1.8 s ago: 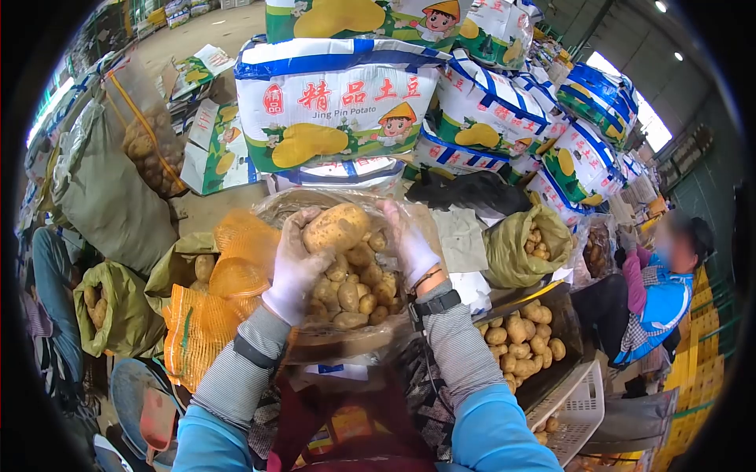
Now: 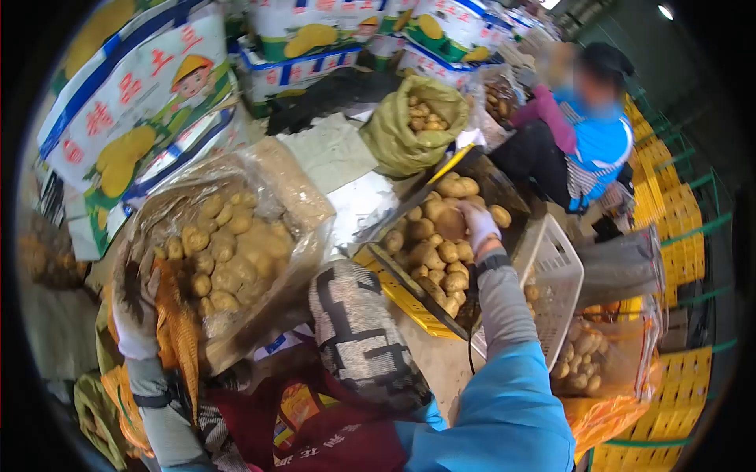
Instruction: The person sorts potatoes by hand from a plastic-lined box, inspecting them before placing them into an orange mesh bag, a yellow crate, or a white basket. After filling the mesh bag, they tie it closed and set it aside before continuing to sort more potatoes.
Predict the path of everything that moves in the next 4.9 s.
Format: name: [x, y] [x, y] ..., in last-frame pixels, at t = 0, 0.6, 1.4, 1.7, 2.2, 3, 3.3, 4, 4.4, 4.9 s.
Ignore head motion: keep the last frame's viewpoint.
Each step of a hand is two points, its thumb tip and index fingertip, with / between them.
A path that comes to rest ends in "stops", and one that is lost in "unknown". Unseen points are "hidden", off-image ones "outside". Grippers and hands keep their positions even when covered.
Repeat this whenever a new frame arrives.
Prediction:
round mottled potato: hidden hidden [190, 233] [191, 245] [176, 241] [179, 235] [169, 244] [179, 237] [202, 235] hidden
left hand: [120, 267]/[128, 239] [100, 269]/[106, 244] [181, 280]/[175, 232] [189, 272]/[175, 221] [169, 243]/[153, 224] [153, 237]/[151, 222] [162, 245]/[146, 228] [169, 245]/[169, 224] [164, 255]/[172, 243] [114, 285]/[119, 268]
right hand: [458, 203]/[458, 198] [230, 255]/[235, 232] [176, 253]/[182, 206] [187, 202]/[195, 205] [167, 216]/[181, 216] [183, 203]/[170, 230] [179, 217]/[181, 246] [174, 211]/[168, 216] [199, 206]/[197, 205] [308, 195]/[297, 185]

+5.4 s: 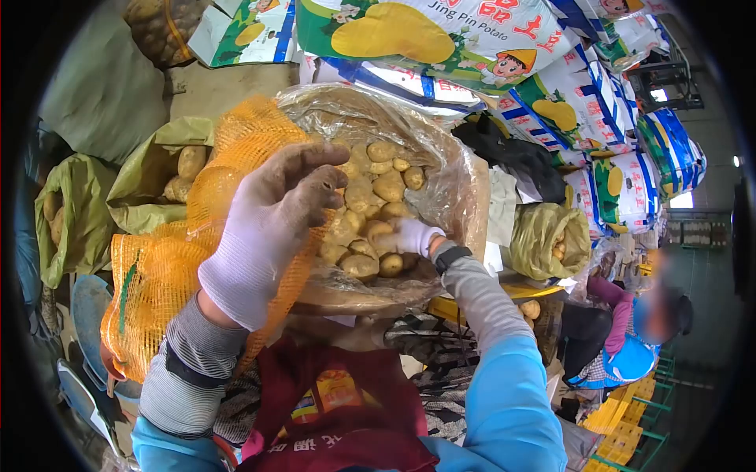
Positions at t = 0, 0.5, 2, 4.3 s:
handful of potatoes: hidden [333, 189] [328, 164] outside
left hand: [335, 176]/[341, 157] [355, 178]/[349, 165] [308, 133]/[337, 134] [382, 146]/[387, 113]
right hand: [381, 238]/[379, 229] [375, 209]/[383, 203] [404, 219]/[390, 225] outside

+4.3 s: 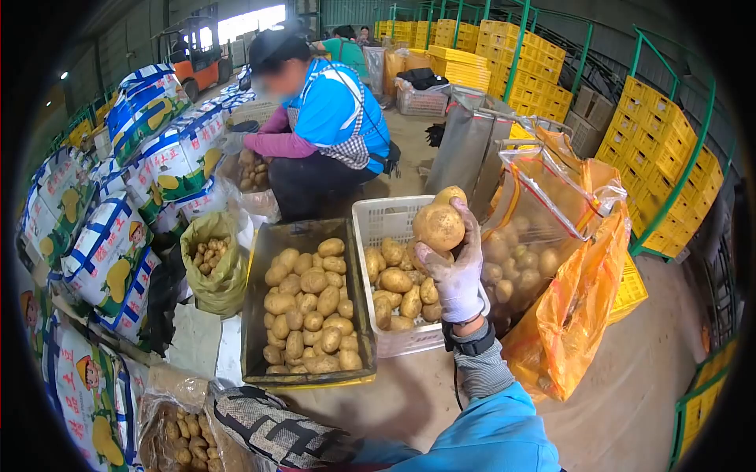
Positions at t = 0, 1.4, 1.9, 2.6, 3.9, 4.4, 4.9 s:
orange mesh bag: [187, 279] [187, 279] [187, 279] [187, 279] [165, 324] [162, 348] [162, 348]
handful of potatoes: [441, 221] [304, 326] [419, 242] [479, 138] hidden hidden hidden
left hand: [139, 468]/[131, 458] [298, 331]/[302, 309] [267, 294]/[273, 276] [125, 392]/[132, 380] [140, 463]/[147, 460] outside outside
right hand: [415, 251]/[451, 206] [305, 349]/[308, 309] [448, 223]/[412, 219] [470, 127]/[481, 112] [178, 261]/[179, 263] [209, 379]/[212, 367] [191, 439]/[182, 428]

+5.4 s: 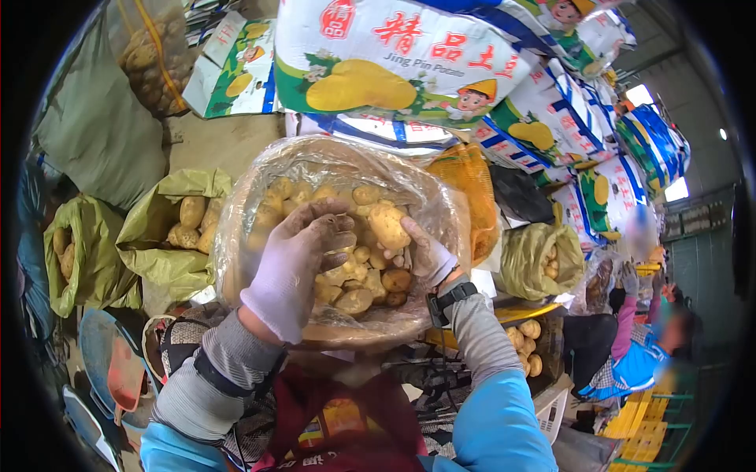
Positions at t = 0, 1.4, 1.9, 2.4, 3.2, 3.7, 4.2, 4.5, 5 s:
round yellow potato: hidden hidden [378, 266] [410, 292] [411, 292] hidden hidden hidden hidden
speckled yellow potato: hidden hidden hidden hidden hidden hidden hidden [337, 201] [409, 272]
left hand: [332, 220]/[344, 210] [322, 252]/[337, 249] [310, 214]/[326, 210] [425, 327]/[423, 265] [393, 274]/[404, 268] [291, 211]/[318, 207] [231, 180]/[257, 178] [240, 184]/[266, 181] [392, 318]/[408, 283]
right hand: [404, 222]/[386, 221] [474, 287]/[474, 280] [377, 276]/[382, 262] [433, 265]/[410, 265] [392, 304]/[414, 261] [539, 314]/[538, 310] [332, 219]/[330, 199] [339, 204]/[341, 185] [397, 281]/[416, 249]

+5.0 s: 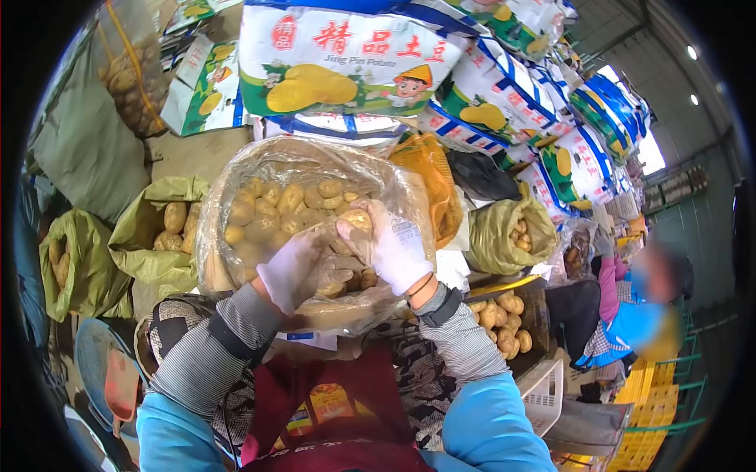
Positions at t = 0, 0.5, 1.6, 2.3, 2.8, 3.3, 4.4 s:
speckled yellow potato: [356, 224] [373, 237] [378, 236] hidden hidden hidden hidden
oblong brown potato: hidden hidden hidden hidden hidden [341, 215] [359, 230]
left hand: [343, 265]/[355, 233] [374, 254]/[377, 216] [346, 231]/[348, 211] [187, 174]/[199, 163] [179, 163]/[193, 151] [343, 242]/[332, 185] [368, 258]/[373, 203]
right hand: [344, 230]/[361, 206] [380, 221]/[387, 213] [381, 251]/[373, 208] [490, 255]/[489, 253] [235, 218]/[240, 204] [347, 203]/[337, 193] [380, 202]/[378, 195]

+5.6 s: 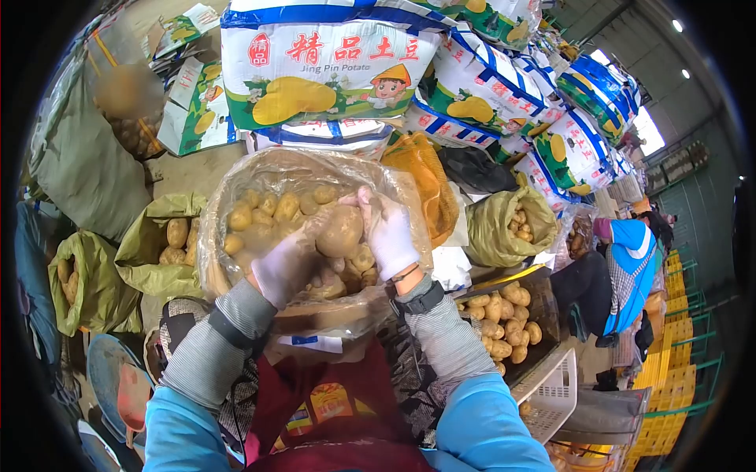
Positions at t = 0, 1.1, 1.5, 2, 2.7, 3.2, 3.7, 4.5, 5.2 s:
oblong brown potato: [339, 231] [621, 443] hidden hidden hidden hidden hidden hidden hidden
dirt-patched yellow potato: hidden hidden hidden hidden [350, 233] [347, 223] [340, 216] [345, 228] [339, 224]
left hand: [319, 215]/[348, 233] [301, 198]/[315, 197] [221, 187]/[244, 189] [190, 173]/[214, 170] [339, 253]/[344, 222] [350, 251]/[339, 206] [346, 237]/[330, 194] [348, 247]/[346, 197] [343, 253]/[337, 200]
right hand: [358, 194]/[345, 200] [622, 438]/[622, 441] [428, 230]/[428, 224] [257, 245]/[257, 220] [336, 242]/[357, 214] [337, 217]/[347, 204] [371, 191]/[360, 184] [372, 192]/[352, 222] [358, 201]/[350, 214]

